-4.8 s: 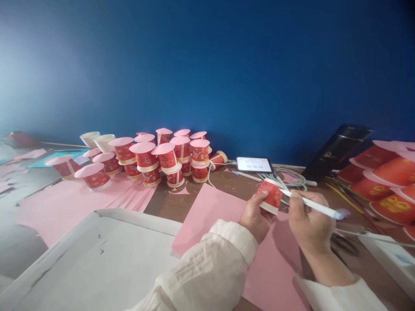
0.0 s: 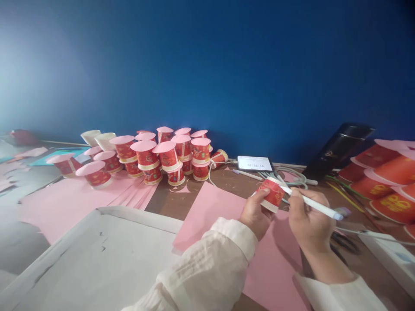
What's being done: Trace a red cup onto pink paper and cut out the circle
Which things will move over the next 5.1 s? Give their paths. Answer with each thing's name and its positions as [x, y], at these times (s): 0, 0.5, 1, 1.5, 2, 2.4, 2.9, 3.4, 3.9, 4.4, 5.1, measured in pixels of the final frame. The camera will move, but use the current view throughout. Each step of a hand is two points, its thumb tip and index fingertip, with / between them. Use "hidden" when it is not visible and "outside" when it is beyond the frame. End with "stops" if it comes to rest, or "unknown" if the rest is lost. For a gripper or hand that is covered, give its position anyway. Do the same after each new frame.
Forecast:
white marker pen: [312, 203] [312, 203] [312, 203] [312, 203] [312, 204] [315, 198] [307, 199] [305, 198] [321, 201] [312, 205] [310, 204]
left hand: [269, 189]/[269, 185] [269, 189]/[269, 185] [269, 188]/[270, 185] [269, 188]/[270, 185] [269, 188]/[269, 183] [268, 187]/[269, 185] [272, 189]/[276, 187] [294, 200]/[292, 189] [281, 192]/[277, 185] [293, 197]/[288, 186] [294, 198]/[289, 190]
right hand: [293, 191]/[294, 192] [293, 192]/[293, 194] [293, 193]/[293, 196] [294, 193]/[293, 197] [294, 193]/[293, 196] [303, 186]/[303, 179] [293, 183]/[281, 181] [293, 185]/[287, 183] [309, 190]/[306, 179] [293, 195]/[291, 189] [294, 194]/[288, 192]

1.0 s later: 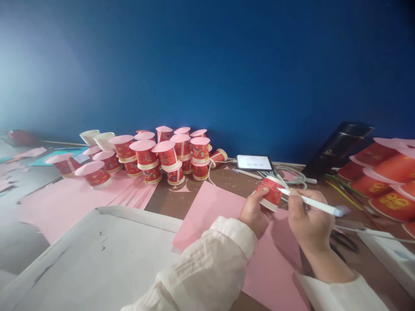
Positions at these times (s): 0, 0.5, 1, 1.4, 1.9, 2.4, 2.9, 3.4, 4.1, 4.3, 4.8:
white marker pen: [311, 201] [311, 202] [311, 202] [315, 197] [306, 198] [305, 196] [320, 200] [311, 203] [309, 203] stops
left hand: [269, 187]/[269, 184] [269, 187]/[269, 184] [268, 186]/[269, 182] [267, 186]/[268, 184] [271, 188]/[275, 186] [293, 199]/[291, 188] [281, 191]/[276, 184] [292, 195]/[287, 185] [293, 197]/[288, 189] stops
right hand: [293, 191]/[292, 195] [293, 192]/[292, 195] [293, 192]/[292, 195] [303, 184]/[302, 177] [293, 182]/[281, 180] [292, 183]/[286, 182] [308, 188]/[306, 178] [292, 194]/[290, 188] stops

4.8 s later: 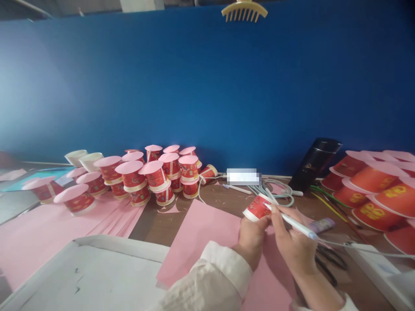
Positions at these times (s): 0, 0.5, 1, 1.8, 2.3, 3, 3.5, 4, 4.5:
red paper cup: [258, 208] [257, 208] [255, 209] [264, 211] [265, 211] [250, 202] [253, 203] [265, 206] [280, 205]
white marker pen: [290, 220] [291, 220] [291, 219] [298, 213] [290, 214] [283, 215] [290, 217] [292, 216] hidden
left hand: [275, 215]/[271, 207] [272, 215]/[268, 206] [269, 214]/[265, 205] [267, 213]/[266, 204] [281, 220]/[279, 206] [258, 204]/[258, 195] [257, 203]/[257, 197] [282, 226]/[273, 201] [295, 236]/[295, 216]
right hand: [275, 210]/[273, 208] [275, 210]/[273, 208] [275, 209]/[273, 208] [287, 202]/[284, 194] [277, 204]/[274, 196] [271, 207]/[269, 195] [279, 207]/[276, 198] [277, 201]/[270, 194] [293, 195]/[276, 191]

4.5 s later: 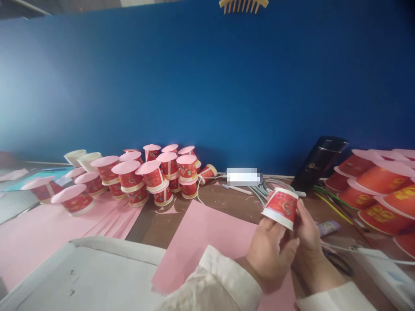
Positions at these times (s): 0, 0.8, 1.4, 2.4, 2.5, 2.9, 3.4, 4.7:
red paper cup: [281, 207] [281, 212] [289, 215] [277, 204] [275, 204] [264, 198] [265, 199] [261, 198]
white marker pen: hidden hidden hidden [309, 222] [304, 219] [304, 214] [297, 225] [288, 224]
left hand: [297, 241]/[298, 219] [295, 239]/[296, 224] [298, 240]/[305, 220] [280, 220]/[288, 221] [281, 221]/[285, 217] [270, 212]/[272, 212] [266, 210]/[269, 208] [266, 210]/[267, 210]
right hand: [296, 197]/[277, 192] [297, 200]/[273, 194] [299, 201]/[279, 193] [289, 197]/[280, 193] [287, 199]/[281, 193] [295, 207]/[293, 192] [284, 215]/[281, 210] [277, 216]/[275, 213]

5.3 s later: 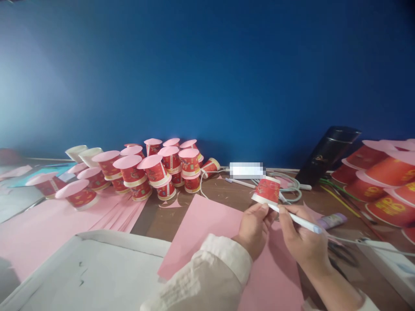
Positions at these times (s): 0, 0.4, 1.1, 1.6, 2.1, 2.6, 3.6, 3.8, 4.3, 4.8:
white marker pen: [293, 217] [294, 217] [295, 216] [295, 216] [296, 216] [307, 218] [298, 215] [299, 215] [305, 217] [299, 215]
left hand: [272, 203]/[273, 204] [272, 203]/[274, 203] [270, 202]/[271, 204] [269, 203]/[271, 202] [267, 203]/[270, 201] [263, 202]/[265, 199] [262, 202]/[265, 202] stops
right hand: [282, 209]/[280, 209] [283, 209]/[281, 208] [282, 209]/[281, 208] [282, 207]/[281, 208] [283, 207]/[283, 210] [290, 207]/[288, 207] [285, 207]/[283, 209] [284, 208]/[283, 209] [289, 208]/[287, 206] [285, 207]/[284, 208]

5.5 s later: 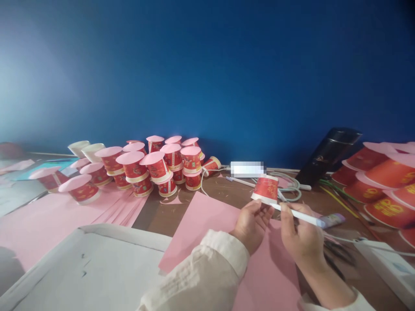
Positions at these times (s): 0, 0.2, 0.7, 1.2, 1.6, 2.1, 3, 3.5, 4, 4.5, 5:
red paper cup: [266, 189] [265, 189] [266, 189] [266, 189] [266, 189] [267, 189] [267, 189] [265, 187] [276, 187] [266, 185] [266, 187]
white marker pen: [297, 214] [303, 215] [299, 214] [299, 214] [309, 215] [301, 215] [302, 216] [301, 211] [313, 216] [311, 209] [302, 215]
left hand: [260, 199]/[261, 199] [260, 199]/[261, 199] [258, 198]/[260, 198] [258, 199]/[259, 199] [256, 197]/[260, 198] [257, 198]/[260, 198] [257, 198]/[259, 197] [255, 196]/[255, 196] [271, 201]/[272, 201] [268, 200]/[267, 203] [266, 200]/[265, 202]
right hand: [285, 207]/[282, 206] [288, 207]/[285, 206] [286, 206]/[285, 206] [286, 206]/[283, 206] [294, 206]/[290, 206] [287, 207]/[284, 206] [289, 206]/[286, 203] [283, 199]/[283, 201] [287, 201]/[293, 203] [296, 198]/[296, 192] [284, 207]/[281, 202]

